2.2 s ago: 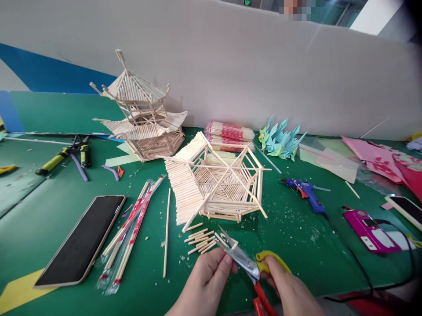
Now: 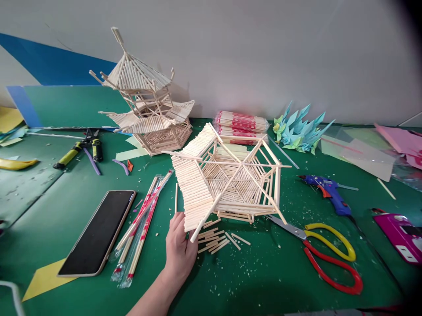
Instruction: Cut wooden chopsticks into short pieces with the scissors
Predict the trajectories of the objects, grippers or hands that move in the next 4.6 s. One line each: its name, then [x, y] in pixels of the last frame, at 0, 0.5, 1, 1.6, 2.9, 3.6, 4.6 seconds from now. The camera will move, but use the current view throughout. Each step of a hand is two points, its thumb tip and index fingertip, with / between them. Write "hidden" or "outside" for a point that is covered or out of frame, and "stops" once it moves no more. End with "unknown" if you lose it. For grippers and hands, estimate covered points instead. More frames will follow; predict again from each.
long bare wooden chopstick: [176, 204] [176, 204] [176, 204] [176, 204] [203, 246] [225, 236] [233, 242]
short wooden chopstick piece: [232, 241] [232, 241] [232, 241] [232, 241] [230, 239] [242, 241] [243, 240]
left hand: [195, 223]/[201, 223] [198, 232]/[207, 229] [204, 242]/[211, 243] [177, 208]/[172, 210] [201, 265]/[206, 266] [229, 246]/[225, 263] [240, 247]/[241, 260]

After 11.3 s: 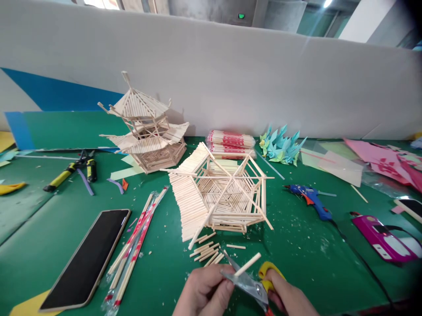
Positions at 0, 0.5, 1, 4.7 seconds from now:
long bare wooden chopstick: [236, 274] [238, 270] [235, 265] [223, 269]
left hand: [235, 281]/[243, 291] [234, 279]/[242, 287] [231, 274]/[244, 282] [226, 272]/[231, 288]

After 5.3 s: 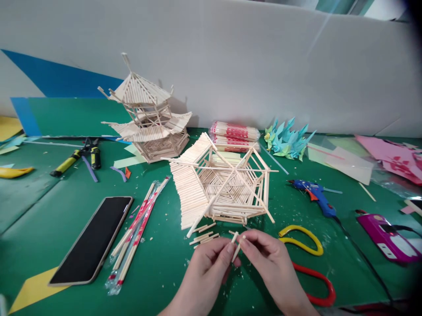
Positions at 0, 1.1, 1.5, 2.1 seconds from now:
long bare wooden chopstick: [233, 241] [236, 248] [236, 248] [214, 240]
short wooden chopstick piece: [237, 251] [241, 243] [240, 243] [228, 252]
left hand: [240, 242]/[240, 268] [240, 245]/[245, 262] [241, 251]/[243, 267] [216, 248]/[221, 246]
right hand: [239, 240]/[237, 249] [242, 228]/[246, 241] [243, 229]/[246, 241] [241, 252]/[246, 265]

